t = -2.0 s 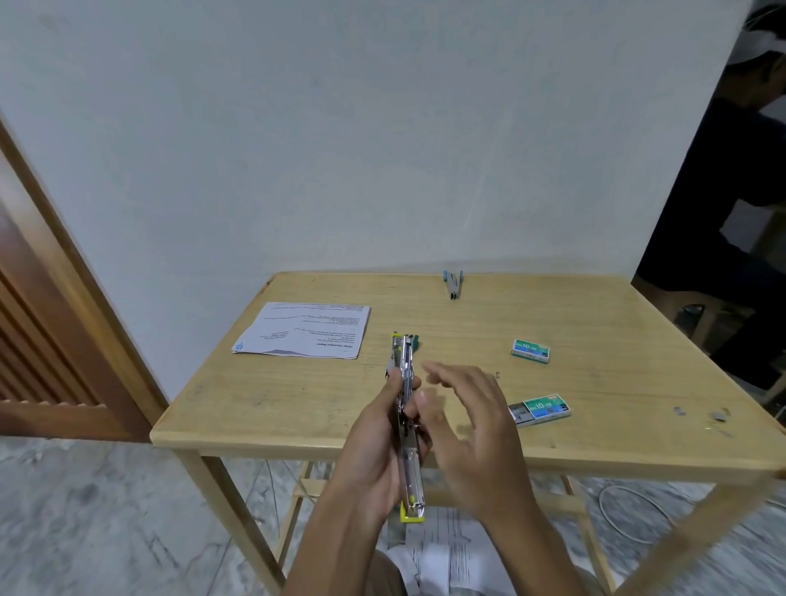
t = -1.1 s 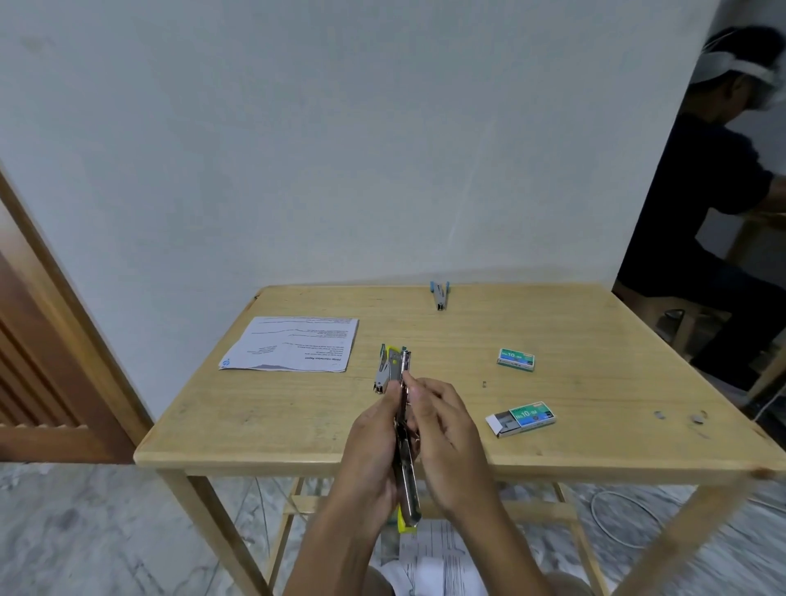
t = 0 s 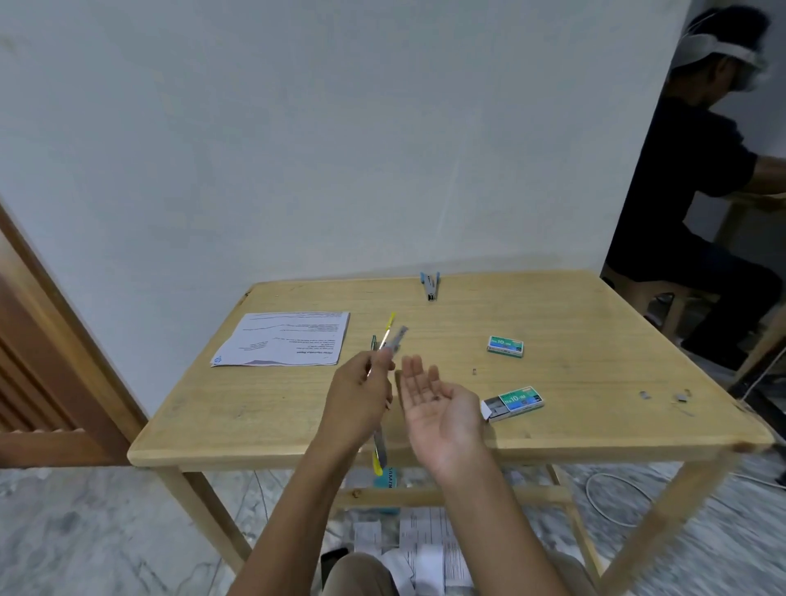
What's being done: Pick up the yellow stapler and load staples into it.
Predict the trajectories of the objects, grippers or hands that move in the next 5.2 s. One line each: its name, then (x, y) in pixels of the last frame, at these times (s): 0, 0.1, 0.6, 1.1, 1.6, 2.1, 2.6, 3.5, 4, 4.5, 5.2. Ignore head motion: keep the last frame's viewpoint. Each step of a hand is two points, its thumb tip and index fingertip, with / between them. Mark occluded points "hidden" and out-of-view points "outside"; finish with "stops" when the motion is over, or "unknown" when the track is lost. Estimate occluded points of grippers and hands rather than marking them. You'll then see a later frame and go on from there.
yellow stapler: (379, 393) (380, 395) (399, 396) stops
left hand: (385, 345)/(394, 374) (381, 347)/(396, 369) (402, 357)/(412, 371) stops
right hand: (427, 383)/(422, 362) (449, 380)/(452, 358) (485, 351)/(470, 358) (512, 355)/(501, 358) (510, 396)/(505, 377) (492, 395)/(491, 395) (482, 395)/(479, 396) (486, 394)/(484, 404) (494, 388)/(486, 390) (491, 394)/(486, 395) (488, 388)/(491, 396)

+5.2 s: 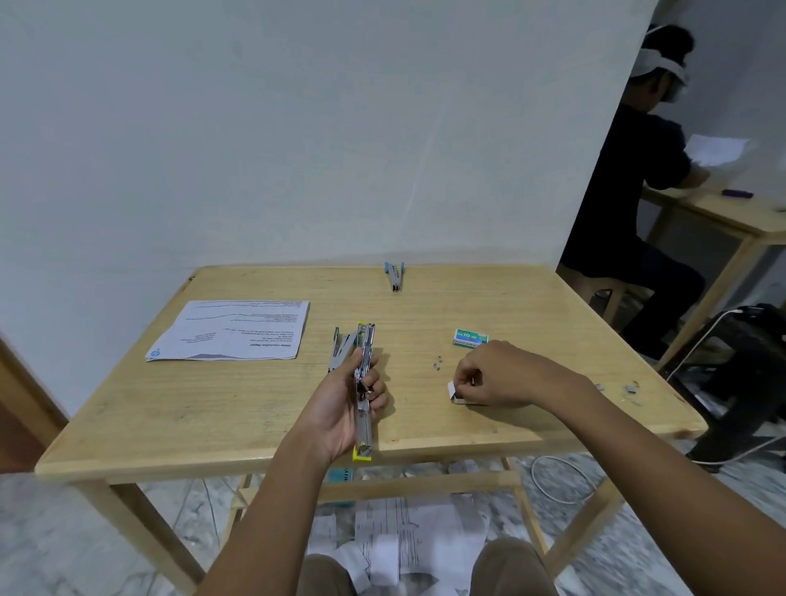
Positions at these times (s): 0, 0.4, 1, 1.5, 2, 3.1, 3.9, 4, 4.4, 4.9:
short strip of staples: hidden (462, 364) (398, 356) (374, 352) (370, 355) (369, 364) hidden hidden hidden hidden
left hand: (366, 347)/(378, 362) (367, 348)/(379, 362) (371, 349)/(384, 364) (372, 350)/(387, 373) (372, 350)/(384, 377) (370, 353)/(378, 377) (369, 353)/(390, 364) (368, 353)/(387, 366) (372, 350)/(401, 363) (371, 351)/(388, 369)
right hand: (456, 383)/(458, 390) (466, 356)/(460, 364) (402, 356)/(396, 353) (380, 360)/(377, 354) (371, 357)/(368, 356) (382, 366)/(368, 359) (373, 393)/(374, 383) (377, 395)/(376, 389) (370, 363)/(368, 349) (366, 351)/(361, 351)

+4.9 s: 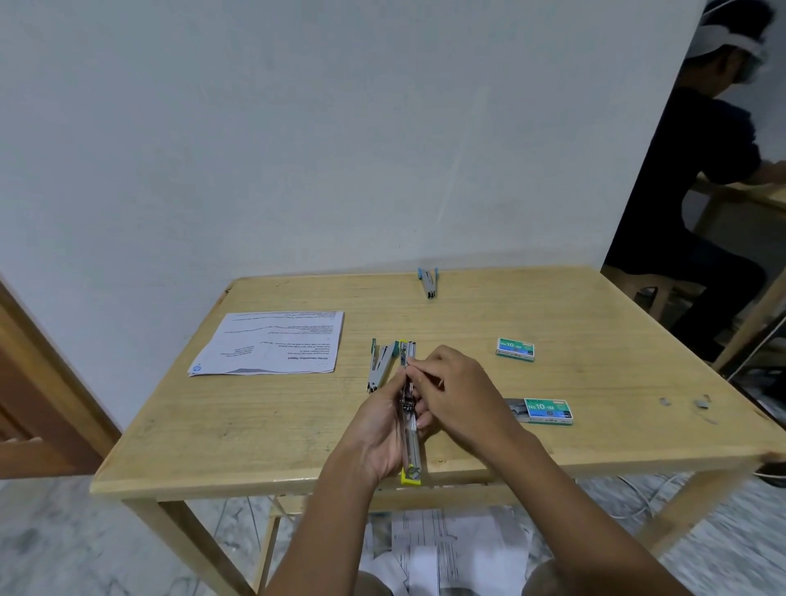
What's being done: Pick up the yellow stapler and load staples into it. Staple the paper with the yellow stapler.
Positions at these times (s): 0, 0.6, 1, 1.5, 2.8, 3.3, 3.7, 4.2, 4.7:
yellow stapler: (409, 410) (409, 409) (421, 385) (430, 372) (429, 358) (436, 366) (431, 297) (469, 327) (493, 348)
printed paper: (270, 343) (270, 343) (270, 343) (270, 343) (276, 344) (258, 335) (307, 332) (384, 388) (393, 391)
left hand: (412, 365)/(431, 385) (404, 366)/(424, 378) (417, 365)/(442, 376) (427, 373)/(463, 383) (253, 353)/(198, 362) (223, 338)/(219, 336) (253, 320)/(259, 301) (338, 327)/(345, 318) (361, 343)/(357, 360)
right hand: (407, 366)/(402, 365) (404, 474)/(402, 434) (436, 404)/(433, 386) (438, 334)/(421, 360) (411, 320)/(404, 340) (405, 333)/(404, 354) (390, 297)/(399, 291) (430, 322)/(426, 323) (445, 342)/(437, 344)

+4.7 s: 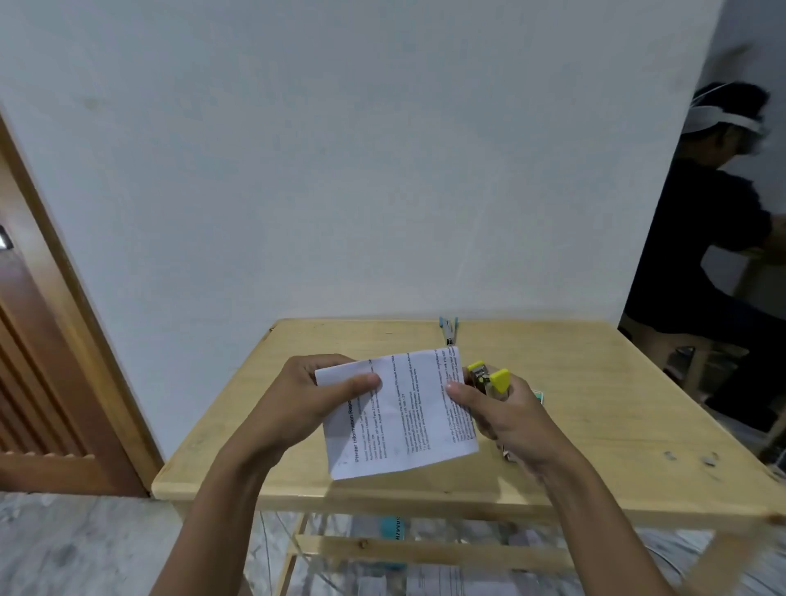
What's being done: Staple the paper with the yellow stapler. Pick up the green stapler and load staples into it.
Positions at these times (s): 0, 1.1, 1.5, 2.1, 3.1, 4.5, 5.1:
yellow stapler: (489, 387) (465, 421) (434, 457) (433, 444) (478, 427) (420, 348) (416, 331)
printed paper: (399, 412) (391, 376) (369, 369) (369, 373) (325, 384) (327, 372) (327, 372)
left hand: (378, 374)/(375, 388) (404, 411)/(406, 404) (402, 406)/(398, 413) (403, 409)/(404, 413) (319, 395)/(284, 386) (320, 396)/(327, 389) (318, 398)/(326, 386)
right hand: (447, 378)/(443, 382) (427, 397)/(430, 414) (421, 422)/(413, 427) (422, 408)/(415, 418) (467, 403)/(463, 405) (424, 357)/(424, 357) (418, 332)/(432, 332)

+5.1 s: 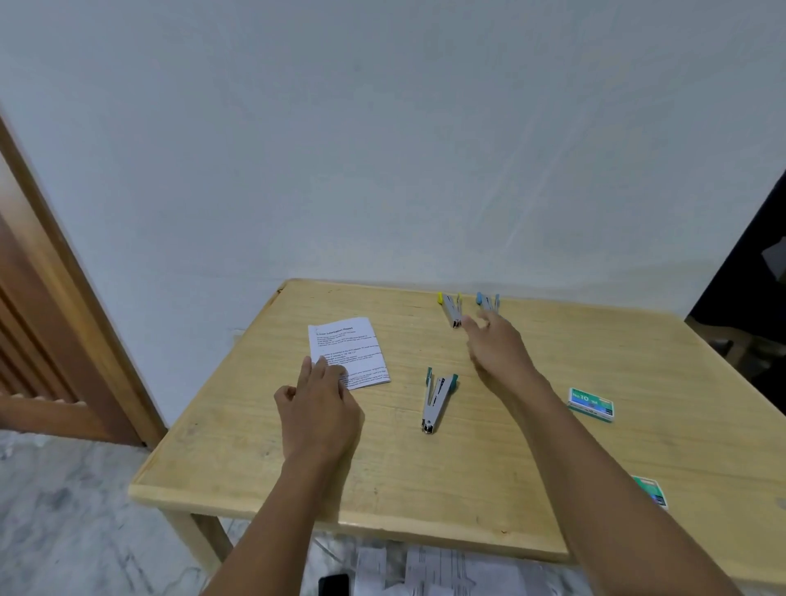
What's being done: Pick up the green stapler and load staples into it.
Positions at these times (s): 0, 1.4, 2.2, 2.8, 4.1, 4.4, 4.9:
green stapler: (437, 399) (435, 410) (463, 423) (407, 421) (410, 453) (407, 449) (414, 455)
left hand: (336, 384)/(345, 369) (422, 396)/(420, 381) (460, 411)/(479, 413) (374, 385)/(398, 383) (400, 381)/(427, 408) (392, 377)/(415, 398) (408, 381)/(432, 410)
right hand: (462, 314)/(474, 313) (439, 405)/(440, 411) (468, 395)/(455, 390) (462, 440)/(461, 419) (415, 412)/(411, 413) (421, 443)/(428, 447) (446, 395)/(423, 389)

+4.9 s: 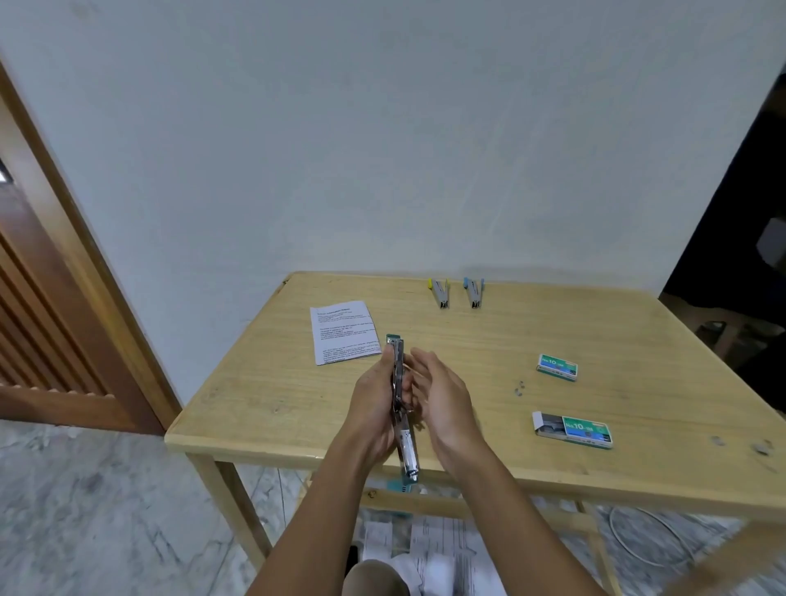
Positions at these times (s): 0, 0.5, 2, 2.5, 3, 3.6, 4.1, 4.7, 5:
green stapler: (400, 409) (429, 385) (422, 404) stops
short strip of staples: hidden hidden hidden hidden hidden hidden (472, 372) (438, 365) (430, 367)
left hand: (394, 346)/(414, 370) (481, 358)/(455, 362) (424, 342)/(440, 357) (424, 343)/(440, 359) (425, 345)/(440, 361) (425, 345)/(440, 361) (432, 345)/(445, 364) (440, 346)/(458, 372) (437, 345)/(454, 369)
right hand: (425, 356)/(405, 352) (447, 378)/(436, 367) (546, 353)/(541, 364) (551, 419)/(543, 417) (550, 412)/(543, 409) (556, 414)/(546, 401) (478, 365)/(470, 354) (445, 371)/(435, 360) (436, 375)/(424, 364)

